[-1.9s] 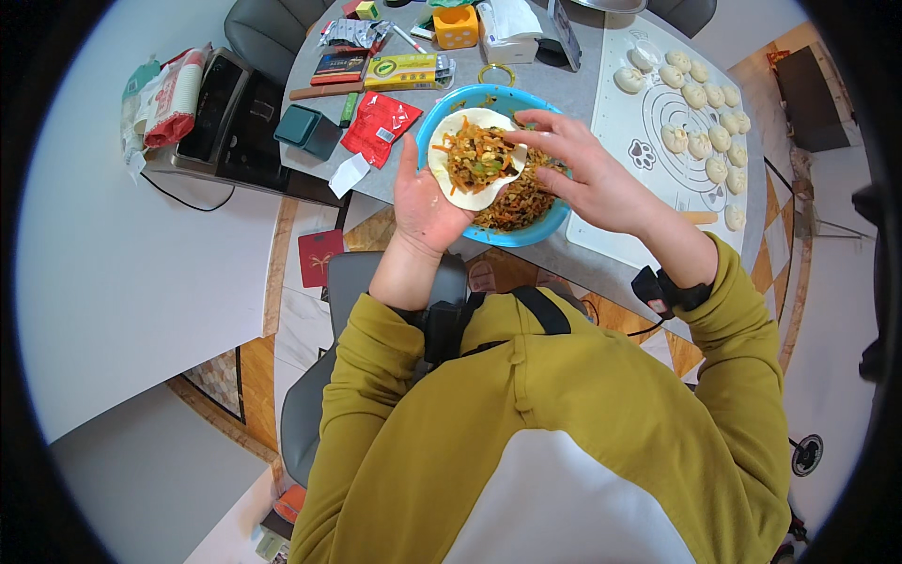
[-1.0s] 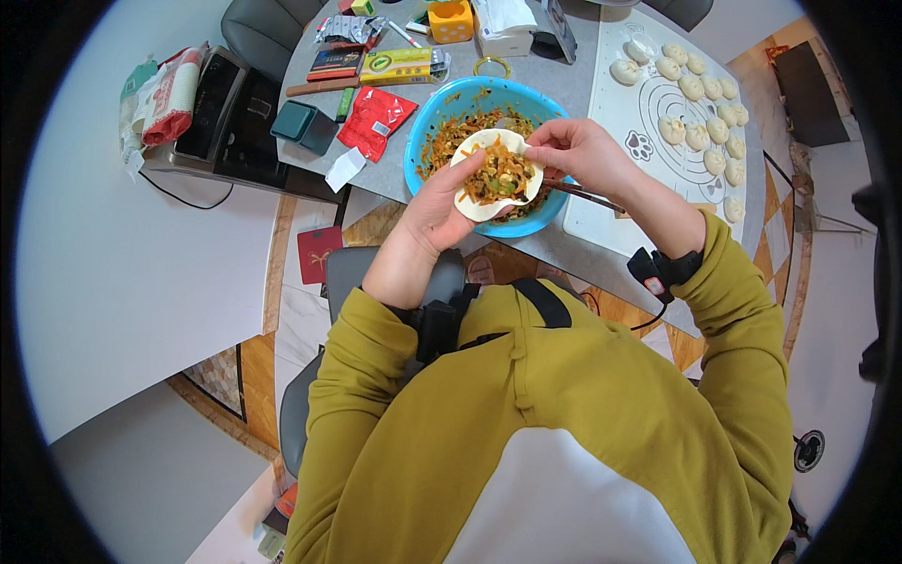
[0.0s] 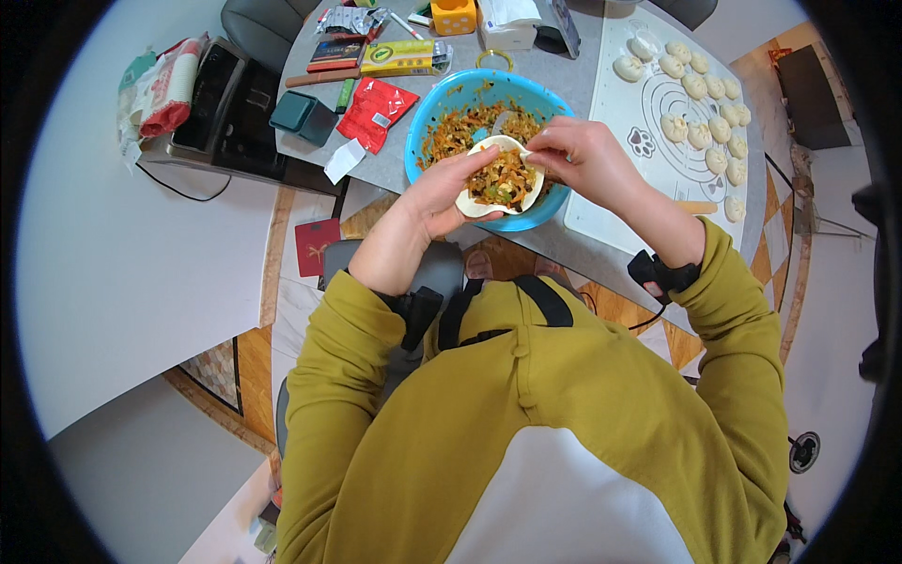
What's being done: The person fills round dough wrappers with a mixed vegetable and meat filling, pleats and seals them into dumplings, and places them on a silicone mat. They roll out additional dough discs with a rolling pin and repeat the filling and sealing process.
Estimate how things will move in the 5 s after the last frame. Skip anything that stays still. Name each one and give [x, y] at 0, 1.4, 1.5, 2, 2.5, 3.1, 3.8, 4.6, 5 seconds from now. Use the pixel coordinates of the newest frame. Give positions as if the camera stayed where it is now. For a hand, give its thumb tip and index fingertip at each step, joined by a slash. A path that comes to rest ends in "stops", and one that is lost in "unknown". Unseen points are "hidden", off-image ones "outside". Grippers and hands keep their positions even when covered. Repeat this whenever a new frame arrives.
filled dough wrapper (dumpling): [499, 176] [490, 157] [491, 156] [491, 120] [490, 122] [502, 128] [507, 128] [510, 114] [513, 122]
left hand: [492, 147]/[511, 151] [508, 132]/[509, 137] [511, 134]/[509, 138] [493, 72]/[503, 97] [506, 118]/[503, 100] [511, 107]/[518, 108] [514, 99]/[523, 104] [510, 84]/[514, 94] [514, 116]/[519, 104]
right hand: [533, 164]/[531, 153] [522, 150]/[521, 138] [520, 149]/[520, 136] [524, 119]/[524, 112] [520, 124]/[522, 118] [532, 134]/[533, 124] [541, 132]/[540, 121] [537, 121]/[537, 115] [531, 125]/[536, 116]

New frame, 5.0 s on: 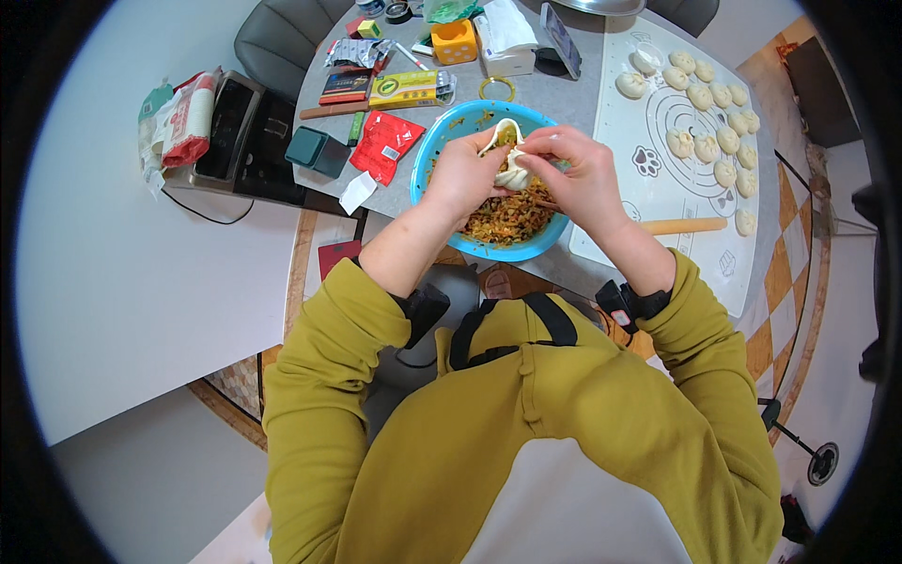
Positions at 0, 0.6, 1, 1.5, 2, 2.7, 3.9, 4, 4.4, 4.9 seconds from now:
filled dough wrapper (dumpling): [507, 155] [509, 149] [513, 157] [514, 144] [516, 149] [527, 155] [521, 166] [520, 160] [517, 159] [525, 158]
left hand: [510, 149]/[515, 135] [509, 124]/[518, 119] [518, 147]/[525, 137] [508, 116]/[517, 123] [518, 142]/[530, 127] [527, 133]/[534, 133] [530, 150]/[533, 134] [522, 141]/[525, 125] [517, 146]/[522, 134] [522, 132]/[534, 126]
right hand: [523, 159]/[527, 150] [533, 154]/[539, 128] [529, 166]/[528, 152] [532, 144]/[538, 134] [531, 148]/[537, 130] [544, 153]/[545, 138] [536, 162]/[540, 151] [538, 158]/[541, 145] [530, 166]/[533, 152] [546, 158]/[546, 133]

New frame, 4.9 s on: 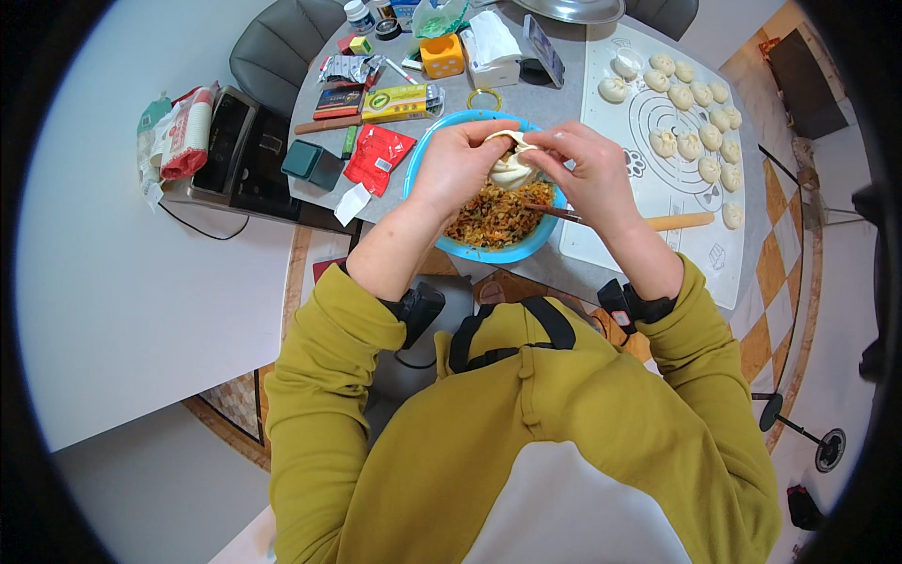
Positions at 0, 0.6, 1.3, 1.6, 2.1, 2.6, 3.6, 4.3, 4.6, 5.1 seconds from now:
filled dough wrapper (dumpling): [512, 161] [504, 158] [496, 144] [494, 149] [488, 156] [481, 147] [473, 145] [479, 139] [467, 166] [451, 165]
left hand: [508, 136]/[520, 130] [511, 147]/[504, 89] [447, 102]/[502, 108] [449, 110]/[503, 112] [443, 111]/[500, 115] [427, 112]/[485, 107] [398, 117]/[467, 93] [369, 100]/[460, 73] [389, 120]/[473, 111] [357, 114]/[444, 73]
right hand: [531, 159]/[531, 135] [520, 160]/[523, 147] [519, 141]/[523, 109] [520, 149]/[517, 127] [521, 157]/[515, 144] [504, 158]/[510, 133] [505, 154]/[506, 130] [507, 146]/[517, 127] [497, 176]/[502, 154] [478, 176]/[492, 151]

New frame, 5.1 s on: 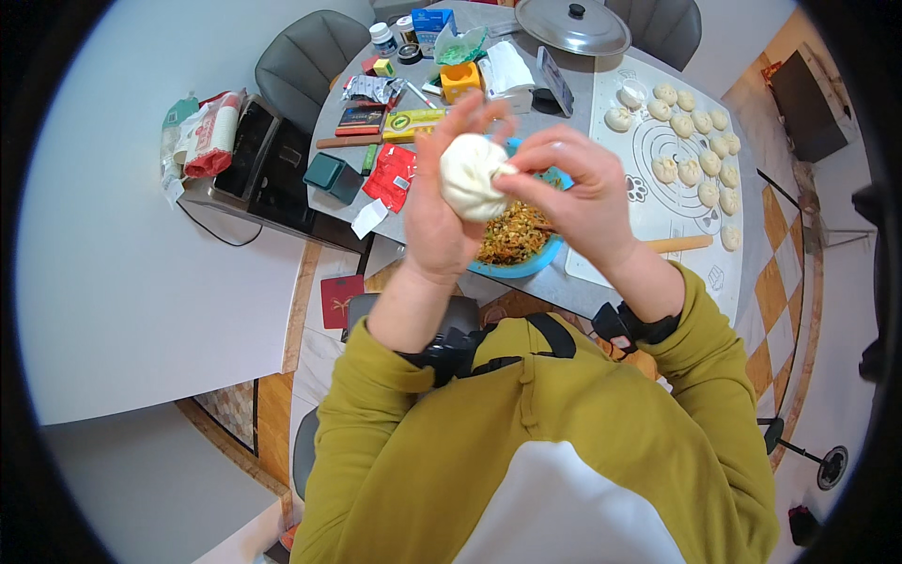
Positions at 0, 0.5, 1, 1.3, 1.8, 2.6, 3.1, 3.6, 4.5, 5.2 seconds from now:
filled dough wrapper (dumpling): [475, 178] [478, 183] [488, 196] [479, 167] [498, 176] [471, 188] [454, 183] [489, 195] [726, 212] [653, 149]
left hand: [395, 127]/[471, 98] [415, 129]/[488, 123] [454, 119]/[519, 143] [414, 124]/[482, 105] [441, 143]/[495, 121] [405, 156]/[468, 139] [391, 163]/[440, 143] [452, 154]/[495, 139] [504, 198]/[512, 179] [499, 211]/[503, 171]
right hand: [498, 187]/[511, 167] [514, 190]/[515, 171] [530, 206]/[515, 192] [487, 221]/[515, 81] [465, 222]/[475, 114] [495, 194]/[494, 181] [506, 182]/[502, 135] [460, 210]/[461, 157] [722, 206]/[722, 195] [652, 143]/[651, 137]

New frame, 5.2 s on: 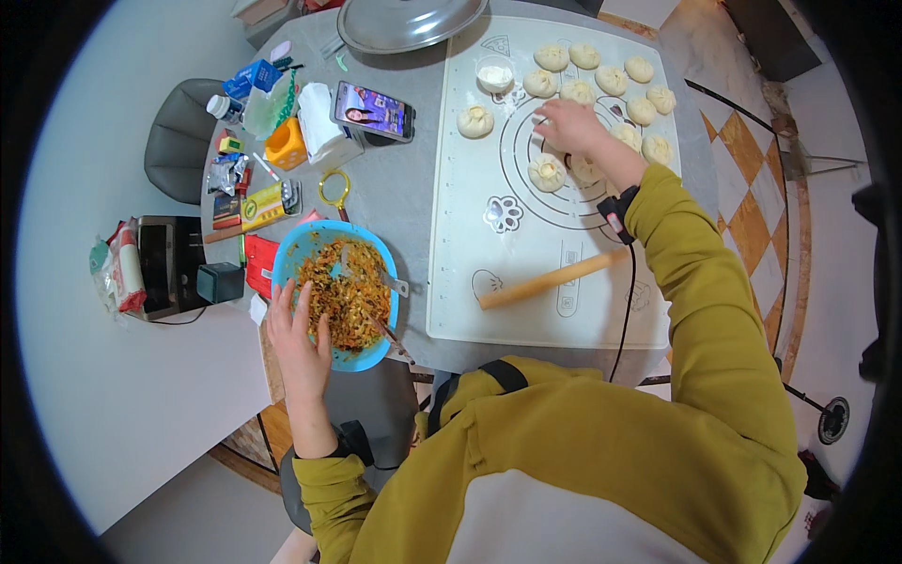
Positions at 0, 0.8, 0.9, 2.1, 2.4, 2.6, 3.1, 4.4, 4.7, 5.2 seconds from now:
filled dough wrapper (dumpling): [547, 131] [563, 142] stops
metal lid with black knob: [410, 17] [410, 17] [410, 17] [410, 17] [410, 17] [410, 17] [410, 17] [410, 17] [407, 18] outside
left hand: [322, 318]/[308, 283] [341, 306]/[349, 291] [342, 302]/[349, 288] [380, 251]/[370, 190] [630, 204]/[625, 176] [661, 170]/[658, 148] [661, 167]/[643, 156] [668, 127]/[676, 118] [673, 111]/[679, 101] [579, 52]/[564, 71]
right hand: [539, 129]/[540, 118] [599, 273]/[597, 265] [589, 304]/[587, 296] [743, 362]/[741, 357] [780, 312]/[778, 309] [784, 313]/[782, 313] [791, 195]/[789, 196] outside [395, 24]/[374, 32] outside

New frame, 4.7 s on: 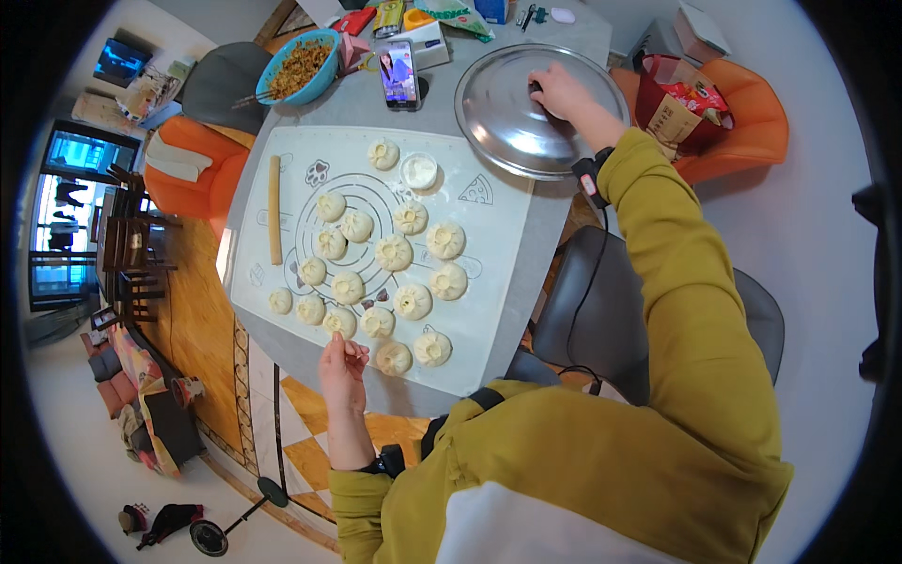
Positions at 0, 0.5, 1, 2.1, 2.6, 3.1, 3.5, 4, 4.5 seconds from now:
metal lid with black knob: [540, 110] [684, 120] [690, 194] [689, 224] [684, 216] [563, 114] [546, 115] [512, 136] [512, 136]
round dough ball: hidden [581, 136] [588, 139] [509, 117] [466, 136] [387, 177] [324, 353] [306, 437] [260, 422]
oblong dough ball: hidden [532, 102] [532, 102] hidden [527, 103] [408, 140] [323, 319] [306, 429] [283, 400]
left hand: [332, 332]/[346, 350] [406, 250]/[399, 234] [586, 141]/[594, 131] [537, 121]/[536, 105] [529, 110]/[524, 91] [380, 133]/[417, 115] [296, 330]/[310, 298] [307, 441]/[291, 427] [259, 425]/[248, 405]
right hand: [534, 99]/[530, 80] [707, 109]/[709, 96] [719, 199]/[720, 183] [717, 232]/[718, 212] [713, 226]/[715, 207] [572, 102]/[568, 87] [547, 107]/[546, 79] [311, 419]/[314, 417] [273, 406]/[274, 387]

